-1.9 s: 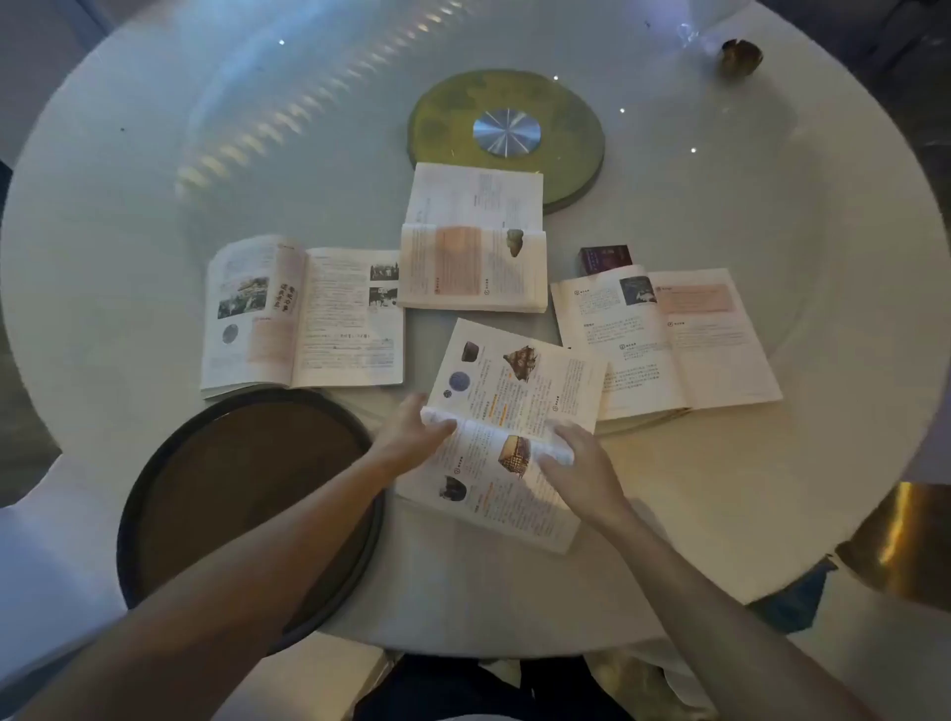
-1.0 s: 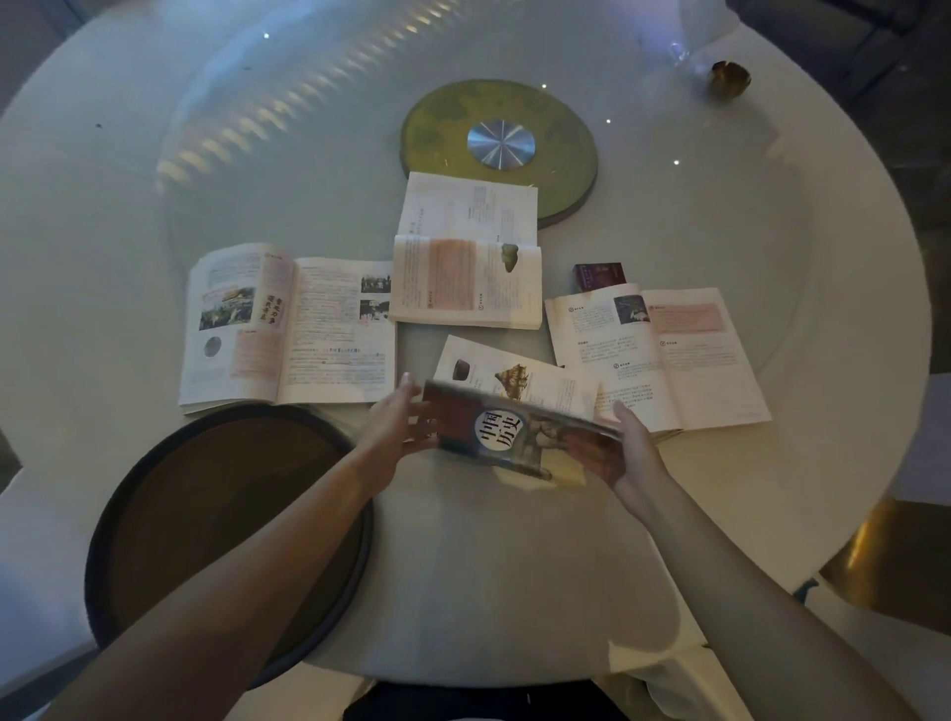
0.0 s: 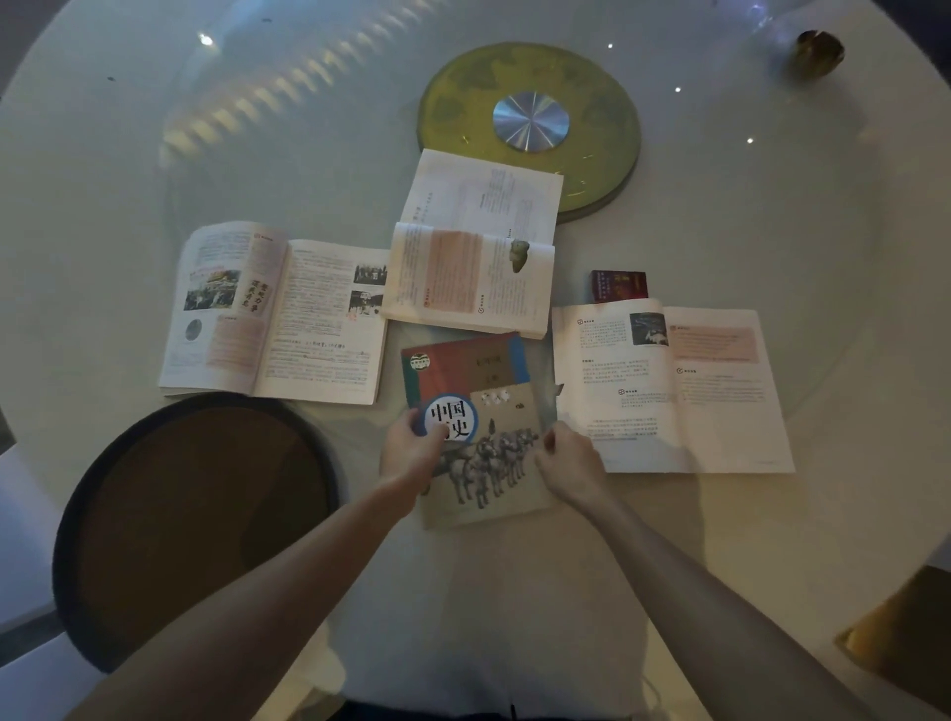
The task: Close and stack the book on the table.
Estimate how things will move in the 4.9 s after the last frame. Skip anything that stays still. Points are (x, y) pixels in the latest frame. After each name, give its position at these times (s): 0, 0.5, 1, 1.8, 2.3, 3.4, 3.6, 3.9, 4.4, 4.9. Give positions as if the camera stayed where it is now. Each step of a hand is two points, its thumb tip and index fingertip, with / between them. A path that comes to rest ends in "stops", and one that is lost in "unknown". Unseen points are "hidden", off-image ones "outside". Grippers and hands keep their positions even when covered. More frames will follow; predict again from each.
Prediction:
Chinese history textbook with horses on cover: (475, 430) (479, 430) (484, 412) (484, 412) (484, 412) hidden hidden hidden hidden hidden
world history textbook with blue-green picture cover: (672, 388) (672, 388) (669, 393) (719, 410) (707, 423) (479, 433) (473, 431) (468, 427) (463, 406) (463, 406)
left hand: (442, 427)/(433, 416) (477, 418)/(452, 392) (597, 415)/(571, 407) (704, 413)/(688, 412) (674, 427)/(648, 424) (420, 461)/(421, 458) (416, 453)/(411, 446) (374, 429)/(366, 419) (229, 338)/(196, 327) (189, 326)/(159, 348)
right hand: (539, 446)/(545, 452) (554, 448)/(551, 446) (754, 435)/(775, 428) (755, 475)/(753, 443) (743, 457)/(730, 448) (534, 442)/(545, 448) (528, 440)/(540, 452) (509, 417)/(525, 398) (350, 345)/(369, 349) (348, 352)/(356, 353)

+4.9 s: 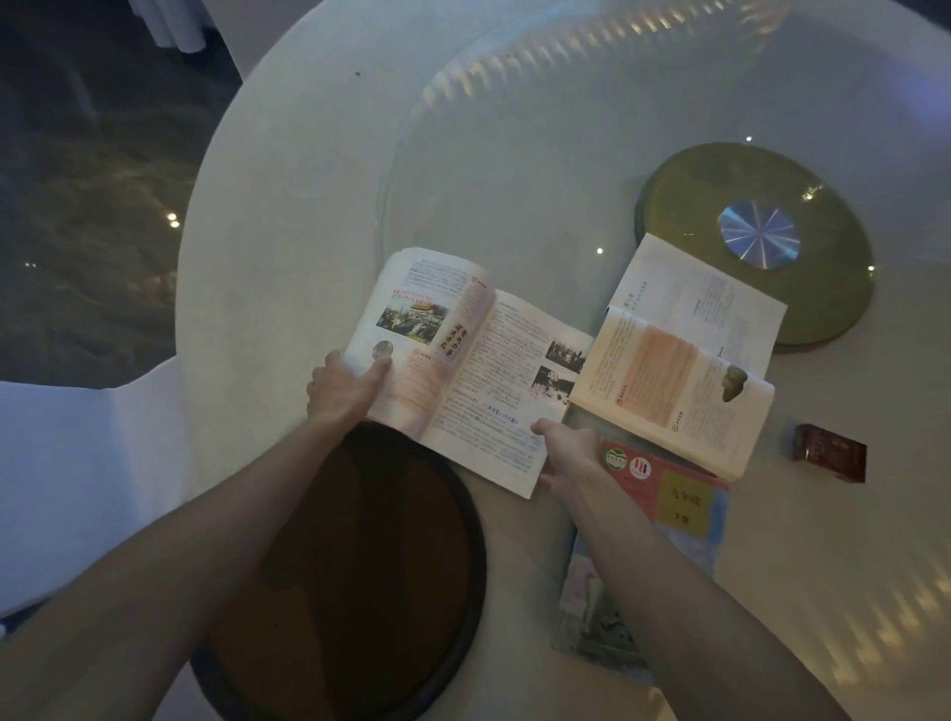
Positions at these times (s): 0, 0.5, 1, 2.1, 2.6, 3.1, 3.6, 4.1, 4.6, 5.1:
Chinese history textbook with golden relief cover: (464, 369) (495, 383) (502, 386) (632, 534) (604, 559) stops
world history book with plain tan cover: (681, 354) (681, 354) (681, 354) (681, 354) (681, 354) (684, 347) (704, 346) (679, 342) (680, 338) (693, 342)
left hand: (389, 354)/(340, 359) (479, 393)/(461, 378) (451, 397)/(426, 377) (609, 543)/(600, 536) (618, 463)/(590, 435) (622, 369)/(592, 354) (627, 305)/(625, 328) (669, 360)/(650, 378) (650, 326)/(642, 328) (674, 313)/(670, 316)
right hand: (532, 431)/(535, 432) (524, 440)/(514, 435) (537, 445)/(539, 420) (721, 617)/(716, 592) (746, 525)/(743, 524) (745, 430)/(734, 436) (822, 388)/(794, 386) (754, 346)/(759, 325) (749, 385)/(759, 378) (754, 389)/(747, 400)

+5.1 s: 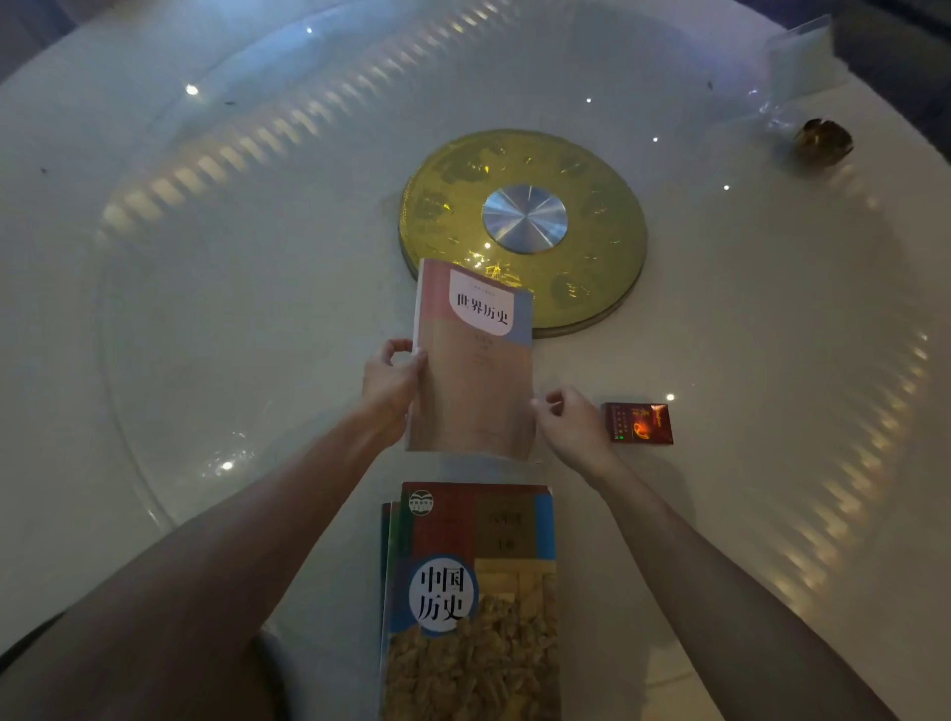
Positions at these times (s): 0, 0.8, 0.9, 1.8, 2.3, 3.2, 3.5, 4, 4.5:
world history book with plain tan cover: (473, 360) (496, 512) (490, 570) (473, 644) (472, 644) (470, 635) (471, 627) (492, 593) (488, 577)
left hand: (423, 345)/(425, 348) (420, 504)/(421, 494) (419, 554)/(420, 536) (403, 638)/(384, 592) (480, 538)/(481, 491) (394, 530)/(387, 522) (391, 615)/(405, 614) (428, 579)/(442, 565) (414, 612)/(423, 619)
right hand: (534, 393)/(540, 403) (566, 524)/(551, 509) (557, 570)/(547, 568) (584, 699)/(581, 701) outside (563, 696)/(561, 681) (528, 603)/(530, 596) (547, 583)/(551, 587) (553, 635)/(557, 674)

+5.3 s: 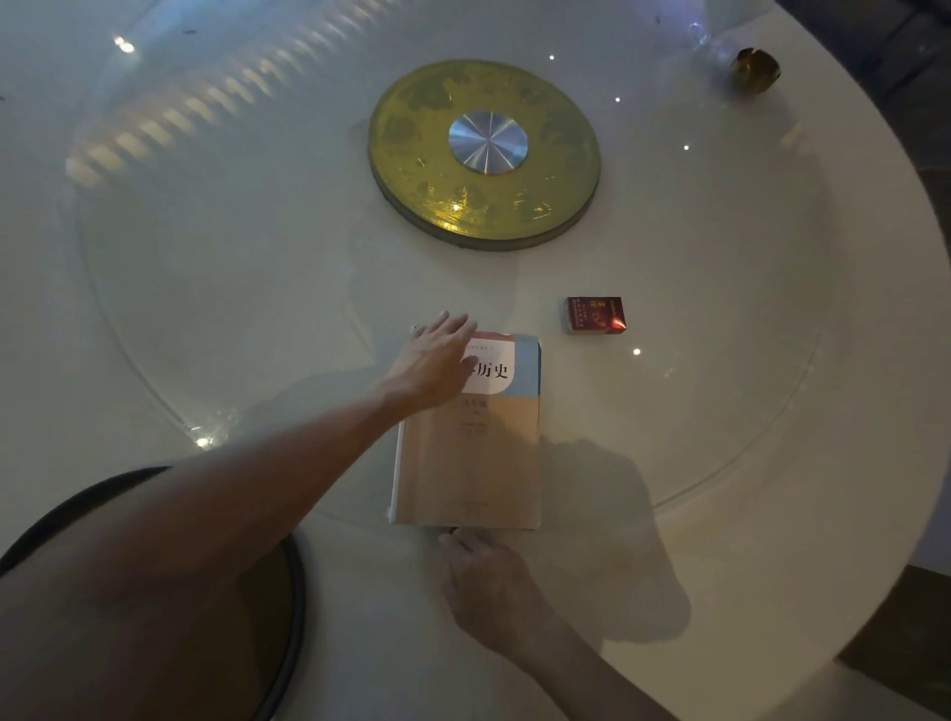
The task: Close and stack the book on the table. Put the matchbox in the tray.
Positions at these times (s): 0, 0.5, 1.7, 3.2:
small red matchbox: (596, 315) (596, 315) (558, 295) (205, 558)
left hand: (471, 358)/(471, 328) (480, 336)/(481, 332) (536, 281)/(525, 281) (170, 585)/(152, 579)
right hand: (455, 574)/(455, 557) (458, 583)/(451, 558) (575, 292)/(577, 303) (200, 565)/(218, 522)

